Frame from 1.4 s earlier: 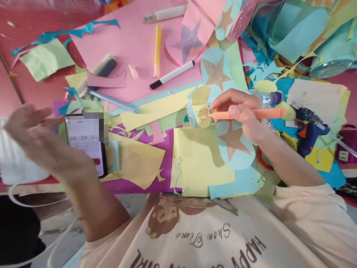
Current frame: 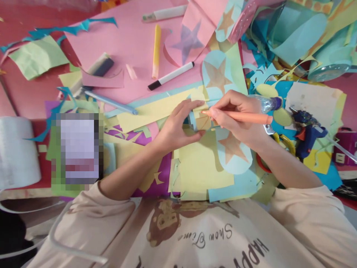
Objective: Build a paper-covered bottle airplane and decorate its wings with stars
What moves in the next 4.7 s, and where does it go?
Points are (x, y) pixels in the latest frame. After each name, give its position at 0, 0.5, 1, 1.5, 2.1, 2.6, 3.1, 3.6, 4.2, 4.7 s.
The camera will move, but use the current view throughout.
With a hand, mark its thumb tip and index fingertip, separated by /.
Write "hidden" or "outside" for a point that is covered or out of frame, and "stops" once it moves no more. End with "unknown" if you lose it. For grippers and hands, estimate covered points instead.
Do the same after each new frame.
orange marker: (239, 116) (235, 116) (237, 121) (233, 129) (237, 118) (240, 117) (244, 118) (241, 122) (232, 123) (232, 124)
right hand: (209, 111)/(215, 118) (209, 112)/(212, 119) (209, 120)/(217, 128) (207, 127)/(218, 137) (210, 114)/(215, 120) (213, 112)/(222, 123) (217, 116)/(232, 126) (216, 120)/(231, 129) (205, 123)/(209, 127) (206, 124)/(210, 129)

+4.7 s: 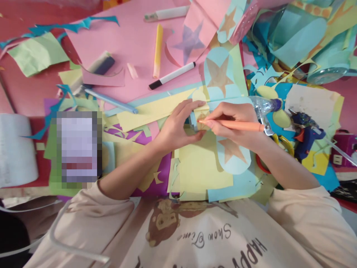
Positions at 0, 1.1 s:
orange marker: (232, 124) (248, 116)
right hand: (207, 124)/(211, 129) (218, 118)/(233, 125)

